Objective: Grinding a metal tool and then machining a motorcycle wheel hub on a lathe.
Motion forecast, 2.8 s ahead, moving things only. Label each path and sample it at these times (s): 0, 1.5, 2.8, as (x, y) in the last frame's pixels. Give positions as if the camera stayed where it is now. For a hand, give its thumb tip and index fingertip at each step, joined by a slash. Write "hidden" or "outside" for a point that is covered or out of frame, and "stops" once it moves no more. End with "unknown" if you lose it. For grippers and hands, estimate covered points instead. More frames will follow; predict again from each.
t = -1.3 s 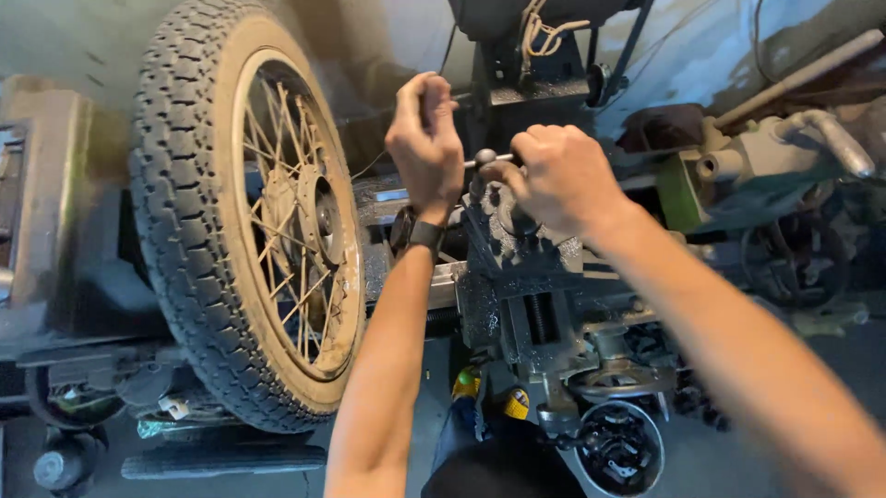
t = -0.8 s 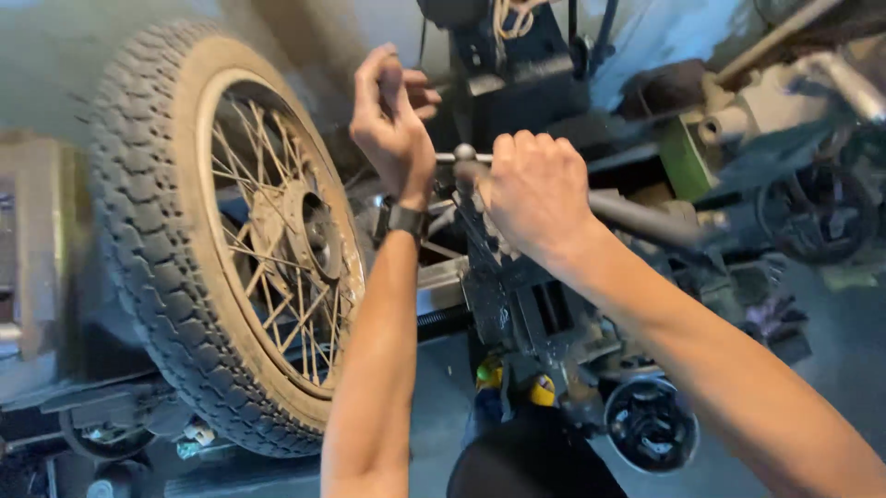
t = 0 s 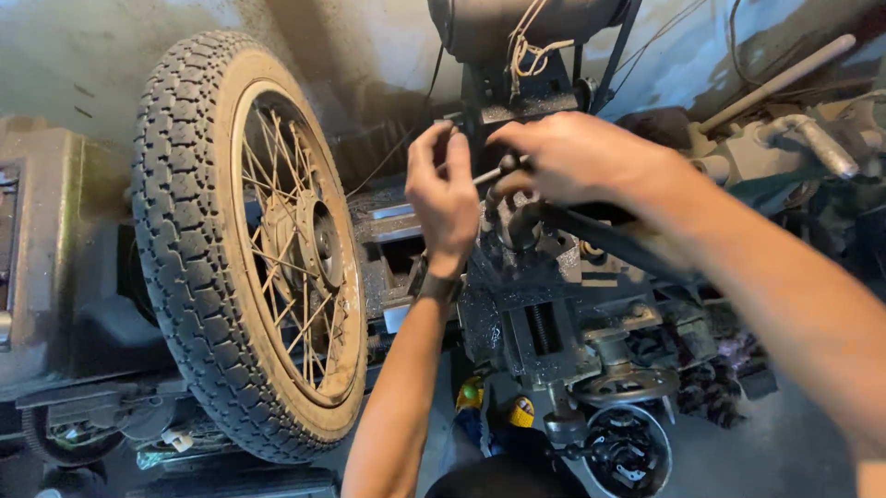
metal T-handle wrench: (507, 166) (480, 156) hidden
ball-ended cross-slide crank: (570, 451) (570, 451) (631, 440)
lathe carriage with tool post: (523, 231) (523, 231) (483, 243)
left hand: (452, 135)/(446, 126) (449, 139)/(445, 122) (419, 446)/(419, 436)
right hand: (507, 182)/(509, 148) (493, 162)/(497, 138) (638, 453)/(628, 447)

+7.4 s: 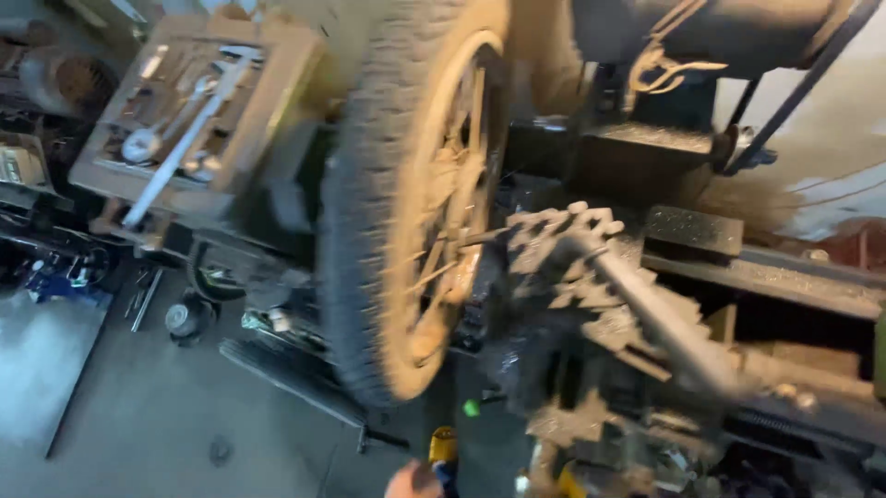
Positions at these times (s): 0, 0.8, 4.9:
dusty spoked motorcycle wheel: (415, 194) (519, 223) (231, 272)
ball-ended cross-slide crank: hidden outside (371, 476)
lathe carriage with tool post: (568, 260) (568, 260) (372, 263)
left hand: (439, 472)/(429, 458) (344, 390)/(335, 370) (388, 485)/outside
right hand: (562, 213)/(565, 198) (492, 411)/(563, 387) unknown

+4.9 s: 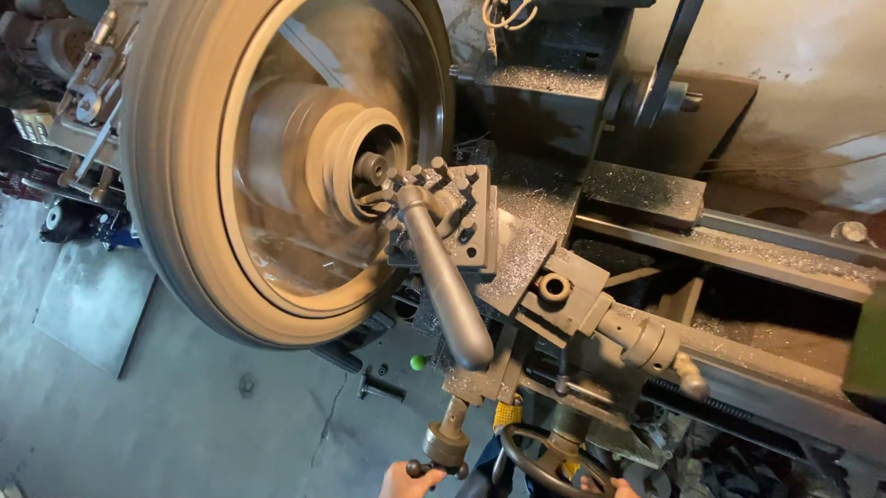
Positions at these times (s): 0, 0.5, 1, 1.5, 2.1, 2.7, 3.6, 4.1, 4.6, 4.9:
round lathe carriage handwheel: hidden hidden outside outside outside (640, 492) (596, 435) (598, 430) (587, 393) (596, 396)
ball-ended cross-slide crank: (438, 469) outside outside outside outside outside (515, 449) (502, 449) (519, 439) (519, 439)
lathe carriage with tool post: (443, 217) (477, 245) (512, 272) (535, 244) (544, 232) (539, 218) (459, 178) (459, 177) (454, 157) (467, 157)

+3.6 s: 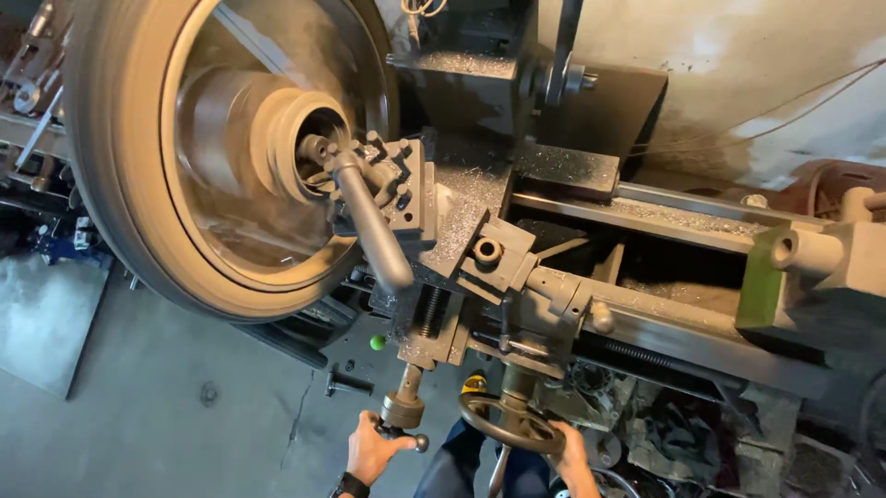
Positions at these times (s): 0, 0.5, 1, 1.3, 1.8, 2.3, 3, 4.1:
round lathe carriage handwheel: (511, 422) (500, 417) (491, 384) (497, 386) (498, 396) (501, 395) (507, 392) (521, 398)
ball-ended cross-slide crank: (397, 433) (365, 431) (381, 421) stops
lathe carriage with tool post: (381, 185) (373, 185) (373, 166) (383, 167) (375, 177) (380, 173) (405, 164) (417, 162)
left hand: (417, 438)/(380, 421) (442, 437)/(420, 414) (506, 373)/(483, 389) (506, 383)/(494, 392) (496, 384)/(487, 393) (489, 377)/(480, 387) (524, 385)/(520, 394) (511, 380)/(511, 386)
right hand: (551, 419)/(548, 420) (525, 435)/(532, 433) (503, 397)/(523, 399) (501, 396)/(524, 404) (521, 405)/(531, 395) (508, 406)/(527, 406) (510, 400)/(528, 409) (536, 403)/(550, 409)

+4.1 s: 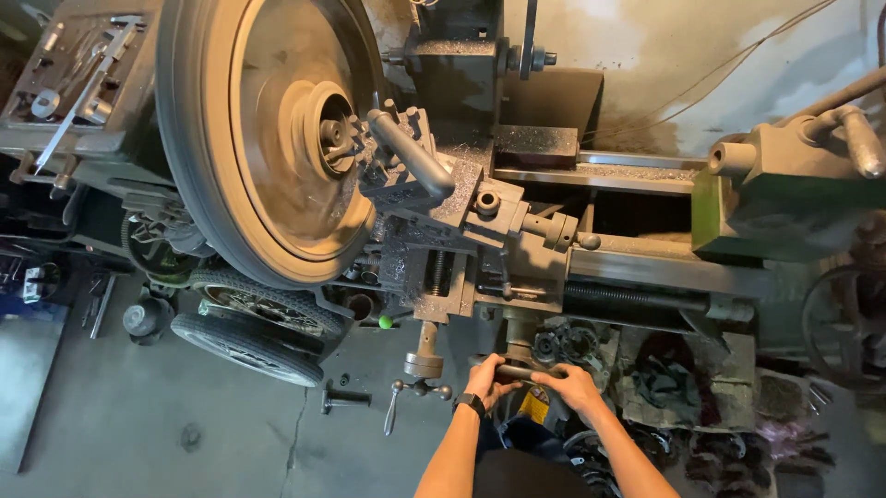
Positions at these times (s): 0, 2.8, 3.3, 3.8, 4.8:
round lathe carriage handwheel: (518, 369) (557, 358) (557, 358) (531, 360) (486, 344)
ball-ended cross-slide crank: (421, 389) (470, 375) (458, 354) (411, 334) (411, 334)
lathe carriage with tool post: (396, 151) (476, 156) (454, 146) (430, 150) (344, 158)
left hand: (503, 358)/(503, 365) (468, 383)/(446, 358) (482, 378)/(439, 365) (524, 361)/(484, 353) (444, 332)/(433, 350)

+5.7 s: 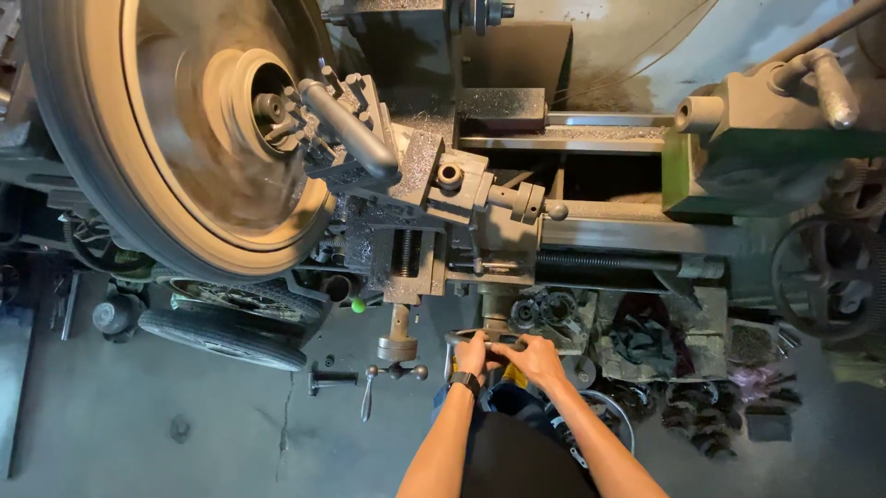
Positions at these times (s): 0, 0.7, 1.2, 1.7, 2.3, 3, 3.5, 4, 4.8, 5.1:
round lathe carriage handwheel: (491, 343) (495, 343) (496, 333) (498, 331) (499, 334) (499, 327) (499, 322) (496, 322) (502, 333) (498, 336)
lathe carriage with tool post: (342, 126) (342, 126) (347, 115) (357, 107) (360, 112) (356, 105) (351, 105) (354, 101) (357, 109) (353, 111)
left hand: (485, 333)/(478, 341) (478, 331)/(469, 338) (500, 321)/(492, 335) (503, 325)/(497, 336) (498, 326)/(488, 332) (486, 315)/(477, 325) (508, 312)/(489, 328) (503, 318)/(491, 328) (492, 322)/(483, 329) (486, 323)/(478, 329)
right hand: (490, 349)/(512, 357) (506, 348)/(520, 347) (502, 340)/(518, 344) (503, 333)/(523, 344) (493, 341)/(512, 338) (510, 334)/(527, 335) (501, 328)/(522, 332) (491, 331)/(514, 336) (517, 343)/(529, 334) (512, 345)/(525, 341)

